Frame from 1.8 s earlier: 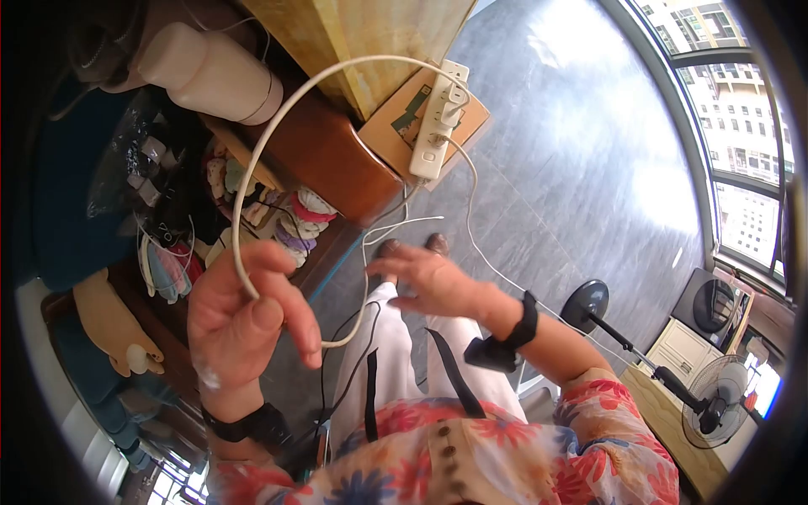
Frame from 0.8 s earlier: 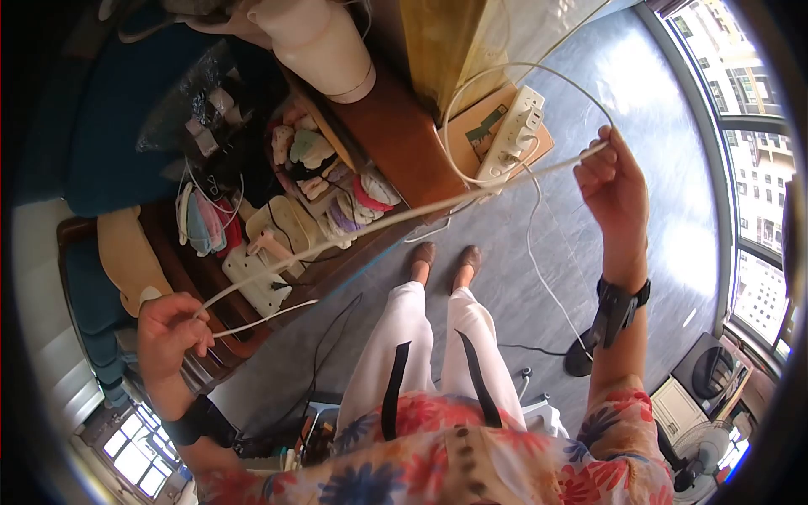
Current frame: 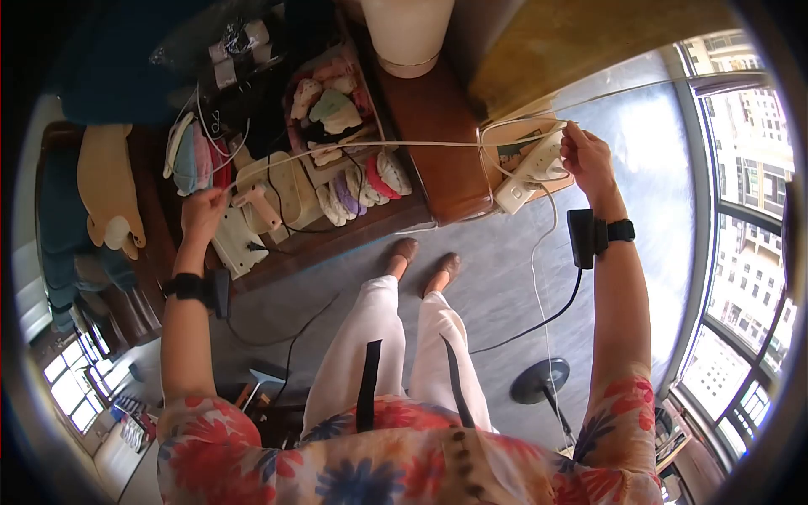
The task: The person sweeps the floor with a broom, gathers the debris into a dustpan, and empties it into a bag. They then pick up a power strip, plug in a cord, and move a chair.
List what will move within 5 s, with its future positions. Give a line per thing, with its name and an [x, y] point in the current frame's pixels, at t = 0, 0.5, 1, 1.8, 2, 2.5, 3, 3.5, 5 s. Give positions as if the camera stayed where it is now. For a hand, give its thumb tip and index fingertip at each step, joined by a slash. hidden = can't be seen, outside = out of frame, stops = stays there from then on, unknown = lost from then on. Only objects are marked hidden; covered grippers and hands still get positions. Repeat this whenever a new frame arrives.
thin white charging cable: [389, 144] [395, 141] [454, 156] [454, 156] [454, 156] [454, 156] hidden hidden hidden
white mesh-back office chair: [494, 439] [494, 439] [494, 439] [494, 439] [494, 439] [494, 439] [494, 439] [494, 439] [487, 410]
left hand: [223, 193]/[220, 192] [231, 153]/[232, 143] [310, 224]/[314, 211] [421, 333]/[424, 327] [411, 339]/[415, 333] [394, 389]/[398, 383] [403, 466]/[404, 459] [416, 462]/[414, 456] [445, 444]/[444, 435]
right hand: [571, 123]/[564, 132] [592, 163]/[585, 165] [530, 343]/[523, 343] [419, 454]/[414, 451] [370, 450]/[366, 447] [315, 453]/[311, 449] [284, 455]/[281, 451] [309, 452]/[307, 450] [403, 460]/[403, 453]

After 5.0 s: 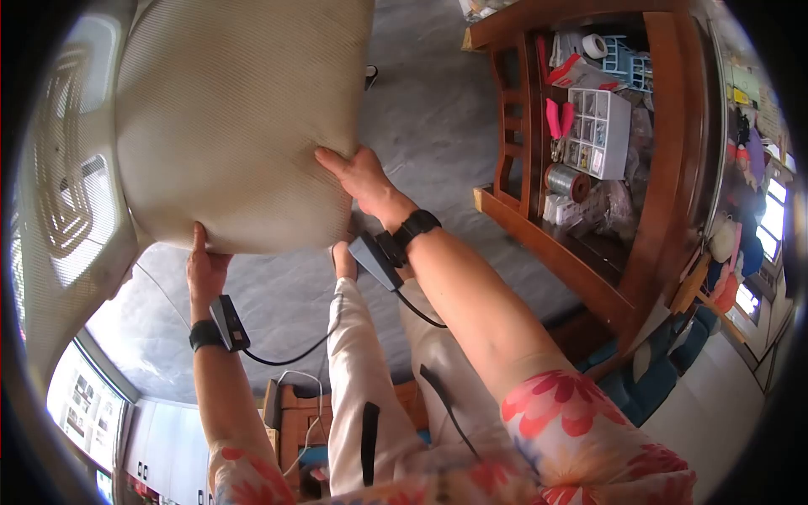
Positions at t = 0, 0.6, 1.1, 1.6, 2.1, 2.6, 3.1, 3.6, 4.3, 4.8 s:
white mesh-back office chair: [170, 139] [265, 117] [303, 109] [310, 121] [316, 130] [332, 141] [247, 151] outside hidden outside
left hand: [196, 225]/[211, 219] [303, 221]/[318, 217] [333, 211]/[346, 211] [335, 212]/[350, 210] [352, 211]/[365, 210] [387, 222]/[385, 220] unknown
right hand: [316, 153]/[321, 146] [461, 164]/[448, 157] [489, 168]/[487, 173] [476, 212]/[465, 202] [491, 202]/[481, 191] [514, 198]/[509, 194] [513, 364]/[511, 347] [534, 405]/[529, 389] [595, 482]/[587, 469] [563, 488]/[569, 469]

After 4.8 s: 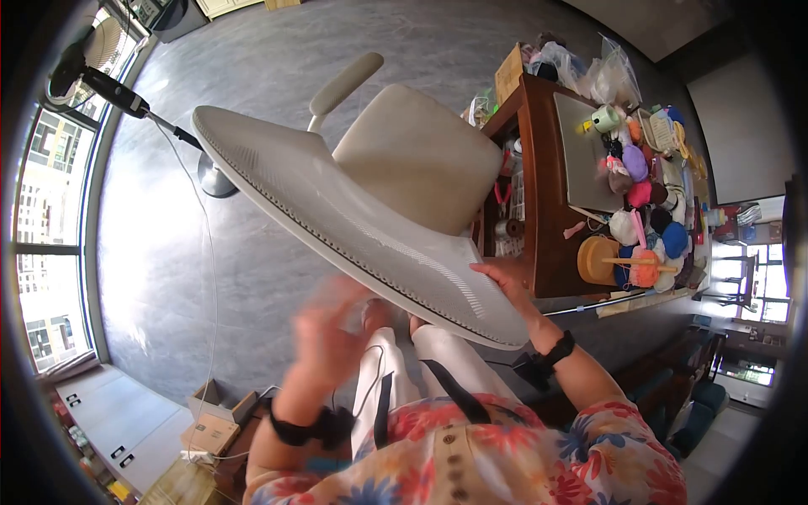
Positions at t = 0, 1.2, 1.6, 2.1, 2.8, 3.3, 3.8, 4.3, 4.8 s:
white mesh-back office chair: [379, 202] [359, 276] [336, 295] [307, 309] [279, 297] [237, 195] [215, 41] [211, 3] outside
left hand: [374, 307]/[376, 287] [359, 429]/[343, 424] [360, 446]/[344, 430] [349, 433]/[339, 425] [275, 416]/[246, 406] [220, 273]/[187, 260] [205, 67]/[176, 66] [214, 2]/[193, 5] outside
right hand: [476, 297]/[471, 268] [505, 264]/[494, 264] [492, 259]/[481, 254] [479, 251]/[475, 245] [449, 297]/[442, 289] [438, 194]/[438, 178] [362, 25]/[358, 6] outside outside

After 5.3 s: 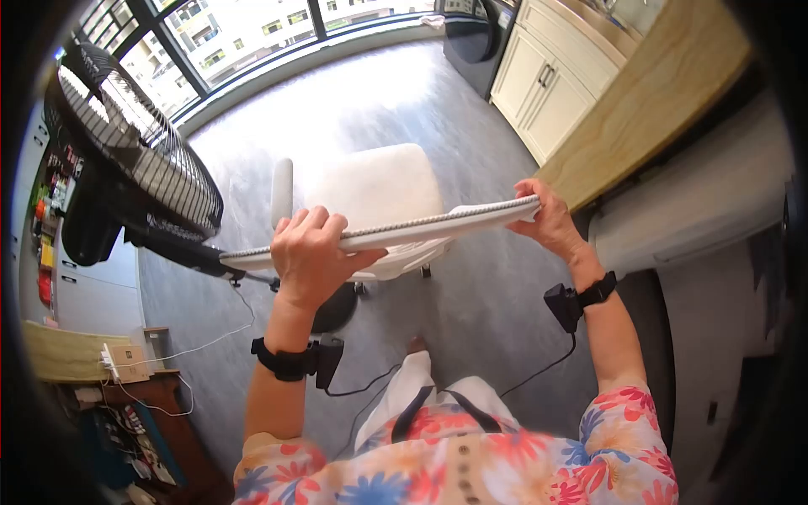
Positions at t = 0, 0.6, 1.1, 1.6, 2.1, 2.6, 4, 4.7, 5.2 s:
white mesh-back office chair: [372, 221] [338, 109] [284, 74] [240, 63] [194, 81] [157, 105] [108, 157] [103, 158] [102, 171]
left hand: [379, 249]/[341, 233] [341, 93]/[315, 93] [305, 37]/[288, 38] [255, 25]/[245, 25] [204, 41]/[196, 42] [142, 92]/[134, 92] [78, 173]/[76, 167] [100, 180]/[92, 184] [171, 181]/[171, 192]
right hand: [510, 222]/[520, 189] [424, 65]/[422, 50] [363, 22]/[359, 13] [293, 11]/[287, 4] [235, 25]/[231, 21] [179, 61]/[178, 56] [107, 132]/[103, 132] [100, 146]/[96, 145] [124, 131]/[124, 134]

